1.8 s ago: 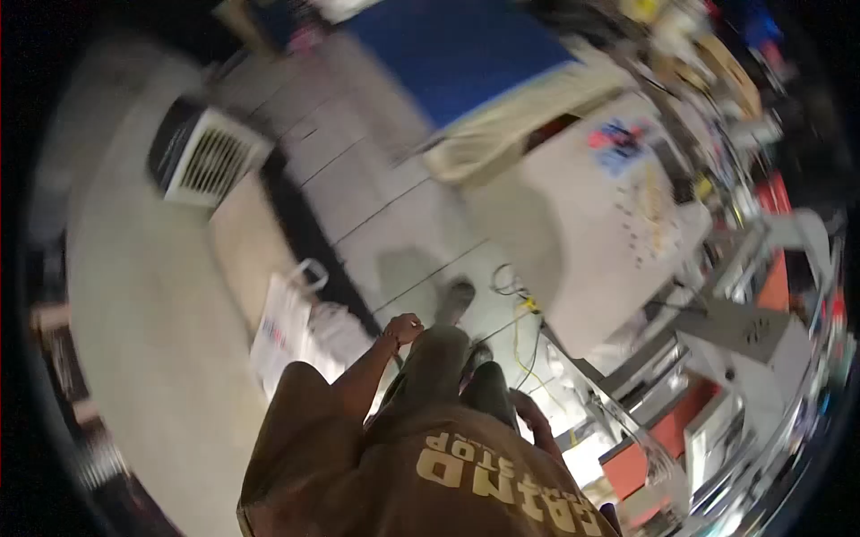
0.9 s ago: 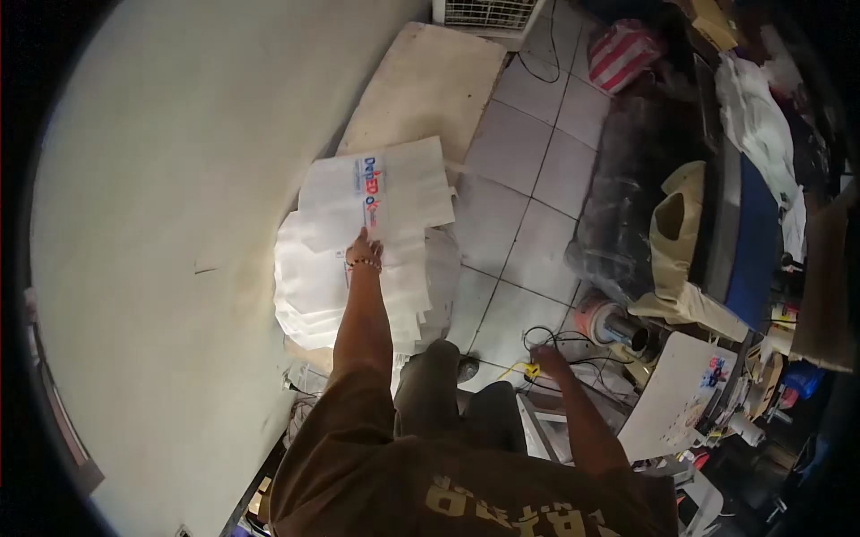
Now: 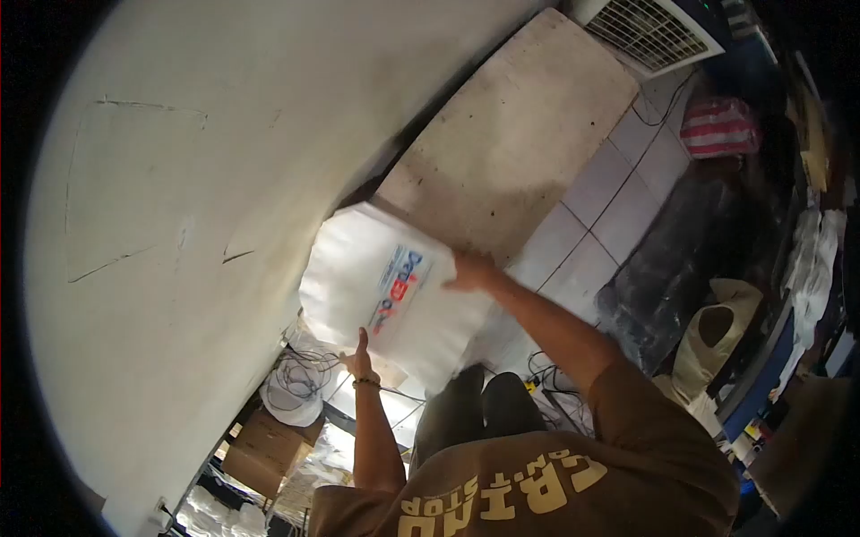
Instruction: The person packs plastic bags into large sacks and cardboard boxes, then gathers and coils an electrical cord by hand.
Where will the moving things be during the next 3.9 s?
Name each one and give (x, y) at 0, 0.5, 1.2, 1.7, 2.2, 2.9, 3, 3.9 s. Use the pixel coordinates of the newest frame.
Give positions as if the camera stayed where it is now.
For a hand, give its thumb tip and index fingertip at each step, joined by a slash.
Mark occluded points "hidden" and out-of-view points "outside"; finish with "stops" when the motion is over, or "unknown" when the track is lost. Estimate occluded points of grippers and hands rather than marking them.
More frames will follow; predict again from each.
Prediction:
stack of white bags with printed logo: (390, 295) (382, 307) (371, 325) (377, 332) (389, 355) hidden hidden hidden
left hand: (366, 327)/(345, 347) (367, 329)/(373, 326) (346, 345)/(353, 338) (348, 335)/(335, 330) (417, 341)/(405, 343) (477, 298)/(456, 299) unknown
right hand: (445, 289)/(454, 248) (428, 302)/(440, 259) (410, 321)/(415, 285) (432, 339)/(442, 289) (591, 364)/(586, 360) (783, 367)/(791, 362) unknown

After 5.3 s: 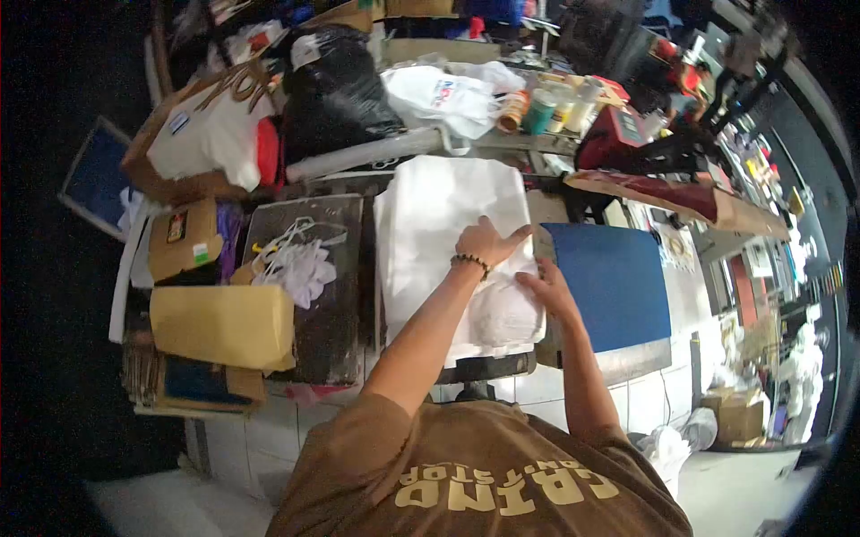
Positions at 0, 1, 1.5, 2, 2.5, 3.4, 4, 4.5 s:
stack of plain white bags: (454, 255) (486, 253) (492, 253) (505, 258) (508, 267) (503, 262) (534, 294) (566, 311)
left hand: (531, 233)/(483, 232) (472, 205)/(470, 196) (468, 202)/(470, 202) (524, 231)/(491, 214) (509, 213)/(523, 173) (487, 194)/(479, 187) (540, 252)/(522, 224) (610, 391)/(599, 392)
right hand: (520, 273)/(532, 258) (538, 281)/(541, 266) (537, 282)/(533, 267) (540, 303)/(529, 267) (512, 295)/(527, 277) (507, 298)/(522, 292) (568, 319)/(557, 313) (545, 425)/(546, 421)

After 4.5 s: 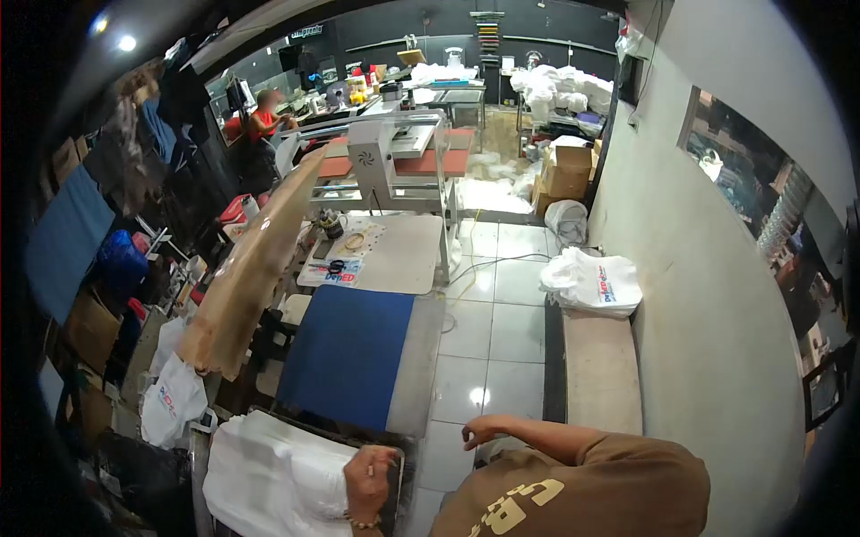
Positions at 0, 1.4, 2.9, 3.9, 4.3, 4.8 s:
left hand: (383, 447)/(387, 451) (491, 290)/(487, 298) (510, 183)/(509, 189) (500, 155)/(499, 160) (489, 145)/(488, 148) (481, 143)/(479, 147)
right hand: (463, 449)/(465, 441) (553, 285)/(546, 289) (555, 217)/(556, 229) (524, 165)/(524, 170) (554, 142)/(550, 149) (561, 148)/(559, 155)

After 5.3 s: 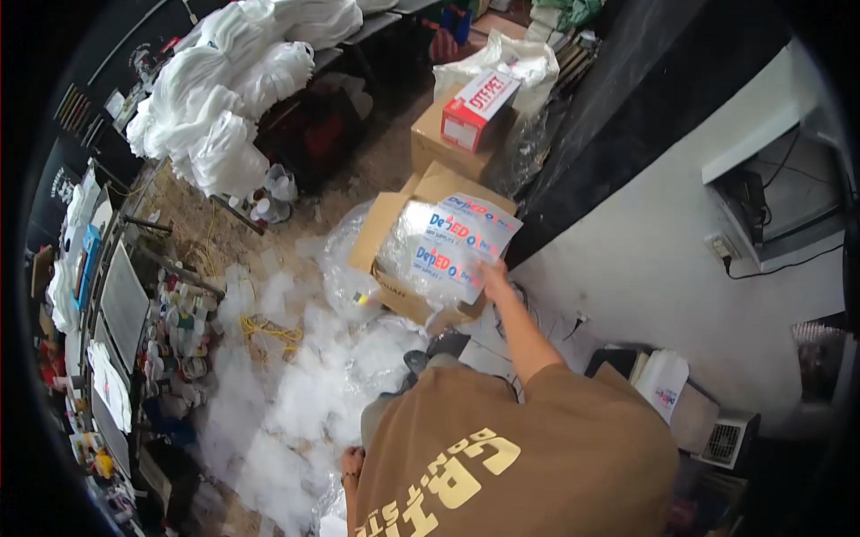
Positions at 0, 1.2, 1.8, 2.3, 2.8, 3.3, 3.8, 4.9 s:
left hand: (361, 445)/(361, 448) (362, 437)/(362, 443) (290, 408)/(291, 413) (250, 376)/(253, 375) (190, 288)/(193, 289) (198, 116)/(201, 103) (201, 128)/(205, 118) (195, 132)/(198, 121)
right hand: (476, 259)/(480, 250) (460, 227)/(474, 220) (350, 316)/(361, 312) (283, 280)/(292, 276) (268, 256)/(270, 259) (278, 275)/(286, 282) (223, 266)/(232, 282) (240, 282)/(250, 297)

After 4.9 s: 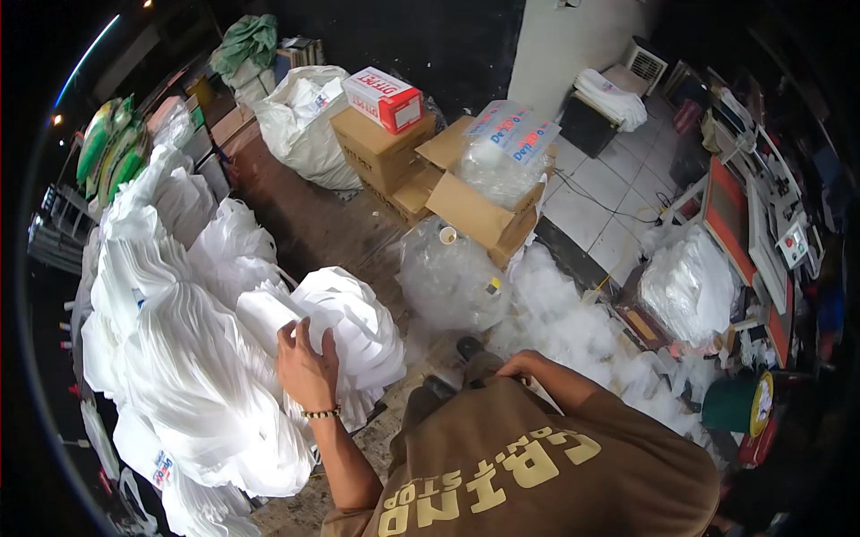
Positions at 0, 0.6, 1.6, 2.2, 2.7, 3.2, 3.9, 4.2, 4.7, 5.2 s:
left hand: (325, 331)/(306, 319) (327, 332)/(311, 324) (323, 332)/(308, 324) (319, 337)/(304, 329) (310, 310)/(290, 292) (357, 188)/(353, 186) (351, 259)/(352, 259) (308, 223)/(309, 227) (278, 192)/(280, 197) (261, 207)/(262, 207)
right hand: (493, 376)/(501, 378) (494, 381)/(504, 382) (488, 376)/(499, 378) (492, 367)/(499, 375) (491, 353)/(499, 354) (510, 295)/(511, 303) (488, 260)/(492, 260) (379, 181)/(389, 186) (313, 137)/(319, 138) (321, 82)/(333, 72)

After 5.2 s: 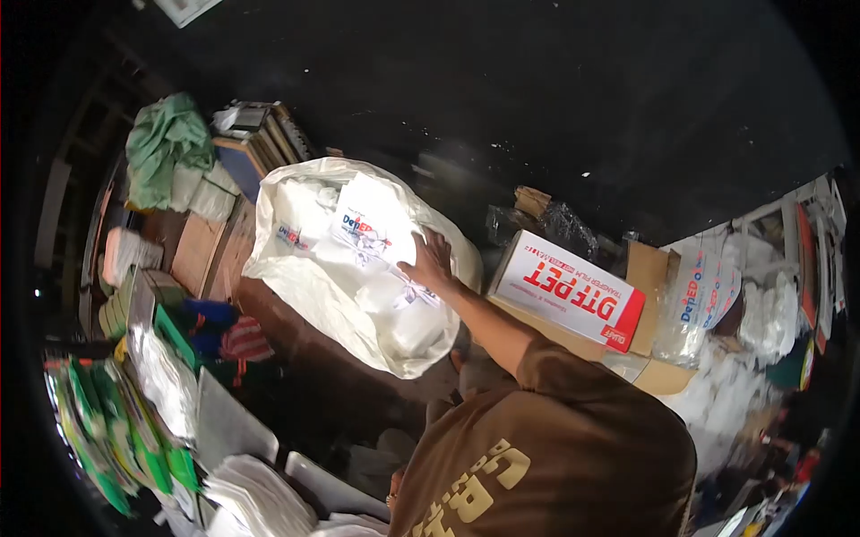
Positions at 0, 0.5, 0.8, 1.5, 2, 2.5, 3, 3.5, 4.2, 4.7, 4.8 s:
large white sack of printed bags: (360, 262) (362, 276) (361, 275) (361, 284) (361, 292) (371, 288) (391, 116) (405, 246) (383, 247) (370, 270) (368, 265)
left hand: (420, 465)/(417, 461) (343, 427)/(344, 423) (295, 360)/(300, 357) (326, 276)/(333, 288) (313, 311)/(321, 321) (318, 302)/(320, 315) unknown
right hand: (403, 263)/(415, 230) (410, 277)/(402, 265) (395, 300)/(386, 289) (380, 331)/(367, 313) (358, 352)/(346, 328) (373, 354)/(363, 330) (408, 101)/(403, 92) (435, 321)/(441, 305) (428, 363)/(444, 342) (424, 367)/(432, 360) (428, 365)/(439, 361)

